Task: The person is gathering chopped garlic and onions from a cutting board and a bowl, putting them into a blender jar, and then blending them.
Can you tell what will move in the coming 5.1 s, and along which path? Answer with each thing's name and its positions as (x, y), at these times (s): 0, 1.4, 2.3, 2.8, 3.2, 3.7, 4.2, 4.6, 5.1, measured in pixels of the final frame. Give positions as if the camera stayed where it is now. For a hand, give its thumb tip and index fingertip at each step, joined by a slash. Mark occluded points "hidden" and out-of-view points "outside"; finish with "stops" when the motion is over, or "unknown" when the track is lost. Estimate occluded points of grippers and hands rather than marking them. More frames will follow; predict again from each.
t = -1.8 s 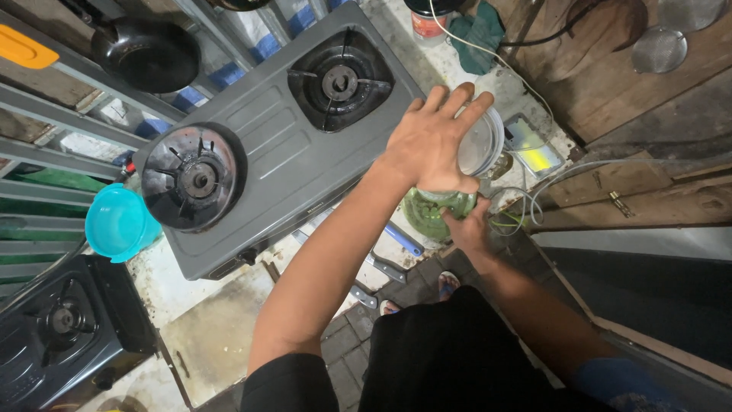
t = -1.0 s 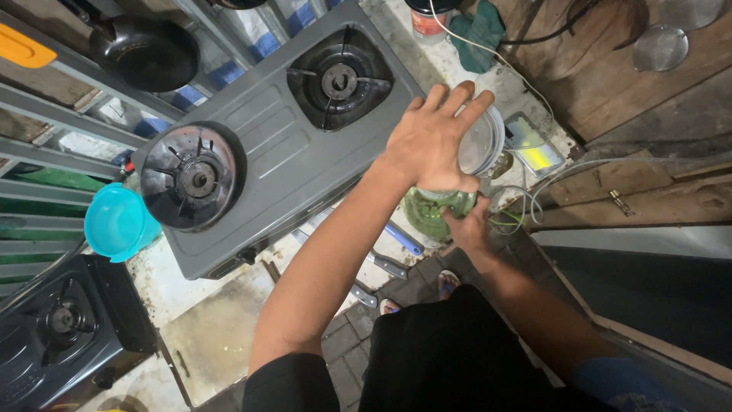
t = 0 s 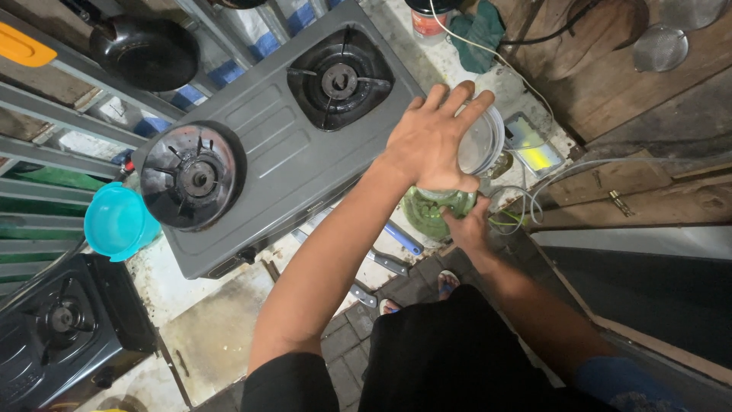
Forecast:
left hand: (467, 182)/(489, 98) (469, 181)/(490, 97) (479, 192)/(491, 98) stops

